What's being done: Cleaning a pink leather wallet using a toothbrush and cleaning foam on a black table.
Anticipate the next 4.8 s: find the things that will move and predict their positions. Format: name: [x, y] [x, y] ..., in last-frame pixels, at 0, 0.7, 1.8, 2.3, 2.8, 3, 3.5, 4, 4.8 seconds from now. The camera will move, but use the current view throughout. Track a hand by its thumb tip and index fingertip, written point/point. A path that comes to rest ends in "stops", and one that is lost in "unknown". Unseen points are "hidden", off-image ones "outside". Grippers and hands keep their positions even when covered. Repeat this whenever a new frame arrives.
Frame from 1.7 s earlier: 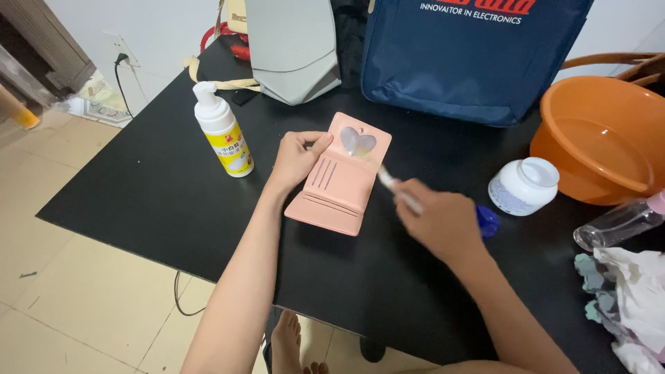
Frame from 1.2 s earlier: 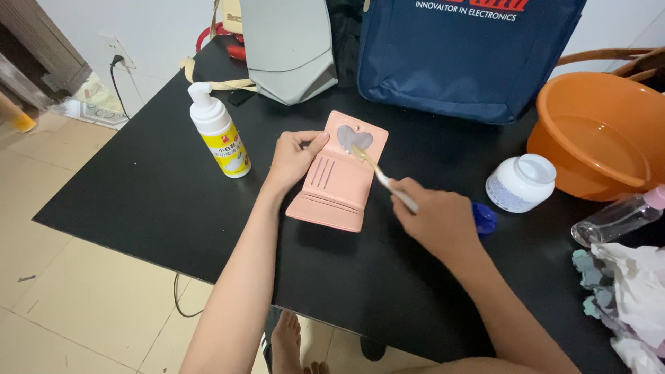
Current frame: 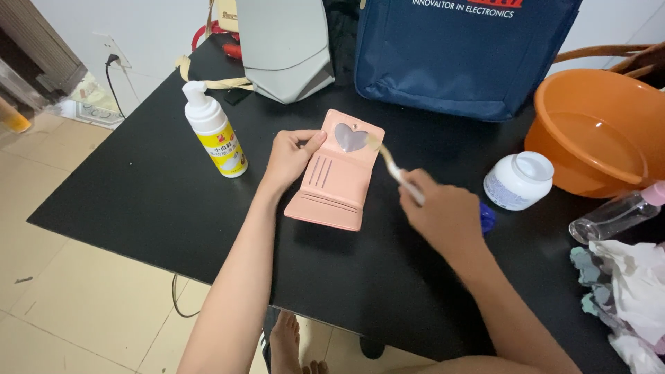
pink leather wallet: [337, 172] [339, 175] [353, 186] [353, 184] [354, 184] [353, 184] [353, 183] [353, 182] [343, 160]
white and beige toothbrush: [397, 173] [375, 182] [392, 171] [387, 176] [377, 179] [399, 166] [395, 169] [378, 179] [396, 178]
left hand: [325, 134]/[330, 134] [327, 136]/[332, 134] [335, 151]/[343, 145] [336, 149]/[344, 145] [336, 149]/[344, 144] [335, 150]/[343, 145] [334, 148]/[342, 145] [334, 147]/[341, 145] [313, 130]/[321, 132]
right hand: [403, 192]/[410, 185] [389, 201]/[389, 194] [398, 189]/[400, 184] [391, 193]/[393, 184] [387, 195]/[391, 189] [404, 187]/[405, 178] [401, 191]/[396, 175] [393, 196]/[385, 181] [407, 195]/[400, 183]

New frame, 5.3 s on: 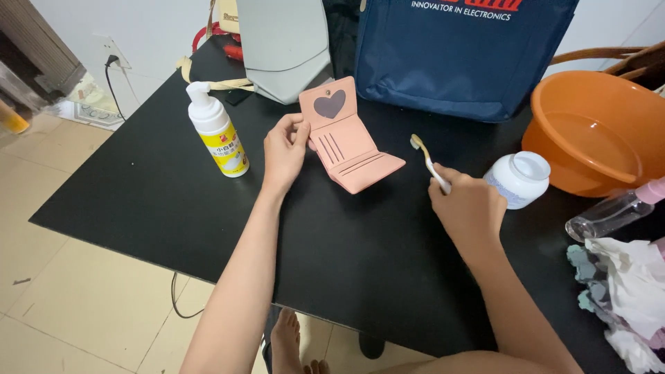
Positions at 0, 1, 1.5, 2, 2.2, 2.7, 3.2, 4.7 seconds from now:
pink leather wallet: [345, 139] [354, 144] [364, 150] [366, 163] [371, 167] [376, 167] [376, 167] [344, 148]
white and beige toothbrush: [431, 166] [398, 163] [408, 165] [417, 168] [417, 168] [417, 168] [417, 168] [407, 167]
left hand: [306, 123]/[312, 120] [330, 151]/[329, 142] [334, 145]/[333, 138] [335, 131]/[347, 150] [356, 156]/[353, 159] [376, 174]/[367, 166] [374, 174]/[364, 157] [340, 183]/[304, 125]
right hand: [437, 183]/[437, 169] [390, 198]/[383, 183] [383, 202]/[377, 178] [368, 215]/[369, 183] [369, 218]/[372, 187] [363, 226]/[371, 193] [369, 223]/[373, 197] [405, 177]/[420, 184]

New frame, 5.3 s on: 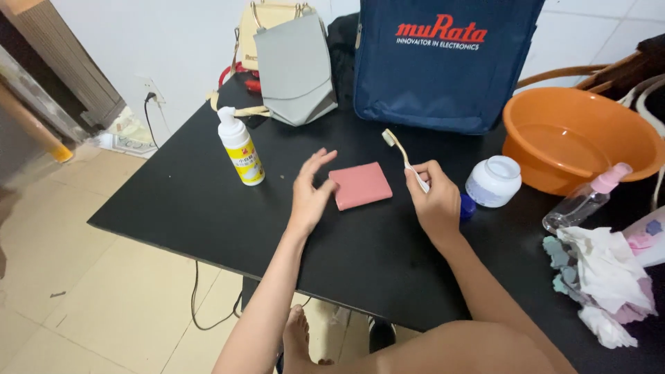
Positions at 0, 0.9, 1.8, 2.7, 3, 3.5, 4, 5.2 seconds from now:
pink leather wallet: [359, 185] [322, 164] [333, 159] [338, 166] [338, 168] [357, 149] [367, 124] [359, 130]
white and beige toothbrush: [407, 164] [404, 178] [395, 173] [401, 169] [396, 177] [398, 168] [399, 164] [384, 156]
left hand: [334, 188]/[338, 153] [301, 157]/[330, 171] [338, 178]/[332, 179] [351, 190]/[341, 155] [346, 181]/[338, 162] [347, 155]/[350, 145] [348, 120]/[354, 119] [345, 135]/[348, 129]
right hand: [408, 172]/[414, 176] [412, 190]/[410, 177] [405, 183]/[400, 171] [410, 185]/[406, 172] [401, 196]/[402, 182] [401, 183]/[399, 175] [406, 183]/[402, 175] [387, 171]/[388, 159]

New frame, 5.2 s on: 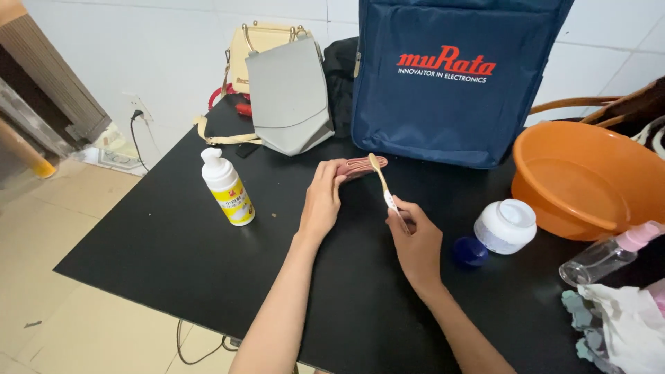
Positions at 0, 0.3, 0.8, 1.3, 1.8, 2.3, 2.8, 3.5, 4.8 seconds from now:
pink leather wallet: [359, 166] [362, 167] [362, 167] [363, 166] [364, 165] [363, 167] [365, 167] [365, 168] [362, 195]
white and beige toothbrush: [387, 193] [389, 194] [394, 193] [398, 191] [403, 192] [400, 193] [391, 195] [404, 193] [424, 188]
left hand: [344, 172]/[347, 164] [347, 174]/[349, 164] [346, 174]/[348, 166] [349, 175]/[351, 166] [347, 174]/[348, 166] [349, 175]/[350, 167] [349, 176]/[350, 167] [349, 174]/[353, 166] [333, 205]/[355, 181]
right hand: [390, 211]/[391, 197] [393, 213]/[394, 200] [397, 211]/[397, 199] [400, 211]/[401, 198] [404, 212]/[405, 198] [403, 211]/[403, 200] [395, 214]/[396, 199] [405, 211]/[407, 198] [424, 203]/[425, 192]

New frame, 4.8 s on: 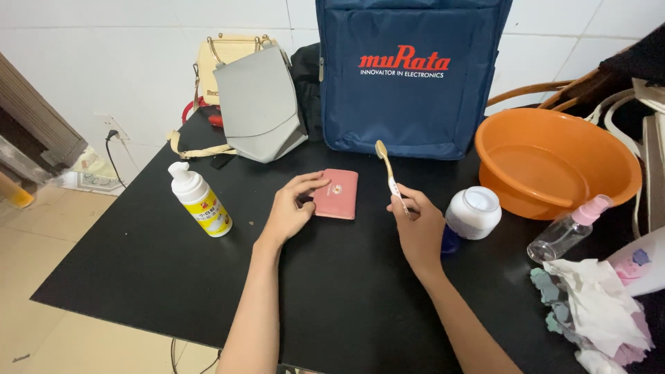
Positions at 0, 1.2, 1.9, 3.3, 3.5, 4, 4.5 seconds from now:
pink leather wallet: [336, 194] [347, 195] [350, 185] [335, 176] stops
white and beige toothbrush: [393, 182] [384, 214] [366, 216] [381, 189] [380, 185] [382, 189] [374, 194]
left hand: [308, 207]/[328, 182] [323, 206]/[337, 190] [339, 202]/[340, 181] [334, 188]/[324, 179] stops
right hand: [394, 197]/[395, 186] [384, 225]/[389, 218] [372, 228]/[372, 220] [383, 208]/[381, 193] [380, 206]/[383, 196] [390, 209]/[385, 189] [380, 211]/[380, 198]

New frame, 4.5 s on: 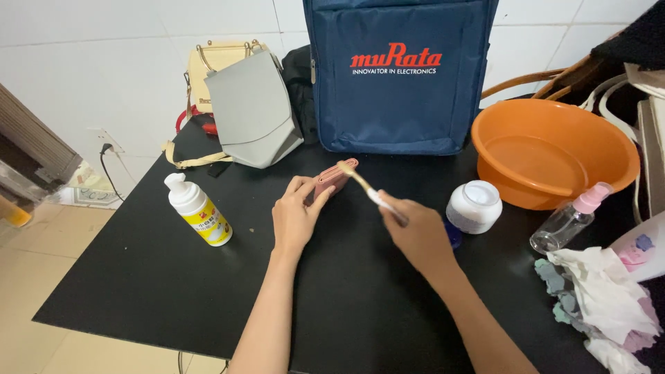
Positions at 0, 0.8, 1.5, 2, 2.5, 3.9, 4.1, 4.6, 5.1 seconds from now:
white and beige toothbrush: [372, 193] [386, 184] [357, 201] [361, 199] [366, 195] [350, 204] [356, 199] [349, 204] [356, 198]
right hand: [379, 210]/[377, 197] [392, 205]/[389, 189] [368, 220]/[361, 202] [369, 221]/[362, 202] [373, 215]/[366, 196] [361, 222]/[358, 218] [365, 216]/[363, 210] [359, 222]/[358, 216] [365, 218]/[363, 214]

